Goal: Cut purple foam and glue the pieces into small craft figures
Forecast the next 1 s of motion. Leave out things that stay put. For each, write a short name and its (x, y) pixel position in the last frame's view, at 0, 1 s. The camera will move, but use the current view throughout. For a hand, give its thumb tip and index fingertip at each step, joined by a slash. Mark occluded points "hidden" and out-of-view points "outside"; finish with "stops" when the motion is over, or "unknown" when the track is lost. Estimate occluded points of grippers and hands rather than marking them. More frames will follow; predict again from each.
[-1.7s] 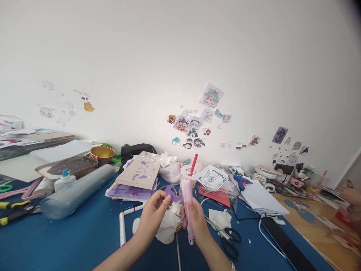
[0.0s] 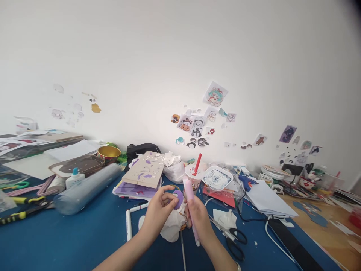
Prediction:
purple hair-shaped cutout: (177, 199) (140, 219)
left hand: (179, 197)/(175, 189) (135, 217)/(144, 217)

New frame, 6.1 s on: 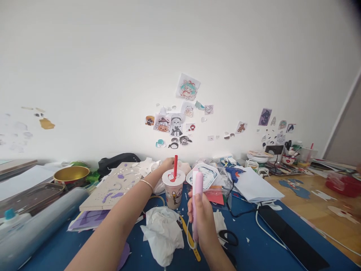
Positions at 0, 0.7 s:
left hand: (179, 160)/(178, 158) (173, 148)/(172, 146)

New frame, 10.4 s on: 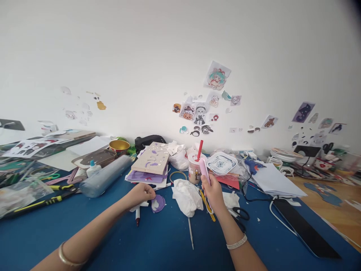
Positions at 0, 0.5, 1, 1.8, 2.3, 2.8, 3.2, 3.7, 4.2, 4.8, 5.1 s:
small white tissue scrap: (138, 206) (138, 206) (138, 206) (142, 205) (147, 194) (148, 185) (132, 165) (154, 159) (156, 147) (158, 154) (158, 144)
left hand: (158, 196)/(155, 201) (156, 195)/(153, 200) (156, 195)/(155, 199) (157, 195)/(156, 199) (154, 185)/(154, 190) (149, 180)/(151, 179) (129, 159)/(130, 156) (158, 159)/(157, 157) (157, 151)/(156, 148) (162, 155)/(161, 151) (160, 148)/(159, 145)

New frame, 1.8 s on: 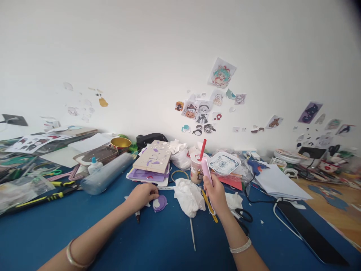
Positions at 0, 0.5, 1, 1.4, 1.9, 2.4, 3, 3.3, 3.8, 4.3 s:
small white tissue scrap: (144, 204) (148, 193) (150, 184) (134, 163) (156, 157) (158, 145) (160, 152) (160, 142) (159, 137) (168, 146)
left hand: (158, 194)/(158, 198) (156, 184)/(155, 188) (151, 179)/(153, 178) (131, 157)/(132, 153) (159, 157)/(159, 155) (159, 149)/(158, 146) (164, 153)/(163, 150) (162, 146)/(161, 143) (160, 139)/(158, 137) (169, 145)/(168, 141)

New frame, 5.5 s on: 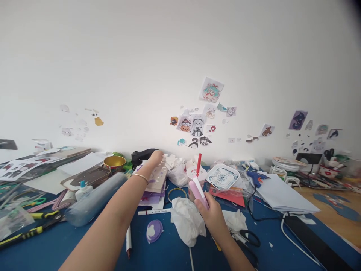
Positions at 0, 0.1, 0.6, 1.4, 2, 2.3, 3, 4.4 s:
pink mini flat iron: (200, 196) (200, 196) (202, 192) (196, 206) (197, 212) (198, 215) (198, 222) (193, 222)
purple hair-shaped cutout: (155, 230) (155, 230) (155, 230) (155, 230) (156, 231) (157, 239) (156, 249) (159, 230)
small white tissue scrap: (165, 158) (163, 151) (180, 180) (173, 192) stops
left hand: (168, 155)/(167, 151) (166, 149)/(165, 147) (179, 180)/(179, 173) (154, 233)/(156, 223) (155, 229)/(158, 225) (153, 238)/(160, 224) (152, 249)/(160, 241) (162, 231)/(161, 236)
right hand: (195, 198)/(198, 200) (197, 197)/(198, 200) (198, 196)/(200, 198) (193, 209)/(200, 206) (191, 210)/(194, 208) (187, 212)/(186, 207) (164, 251)/(164, 243) (190, 204)/(192, 218)

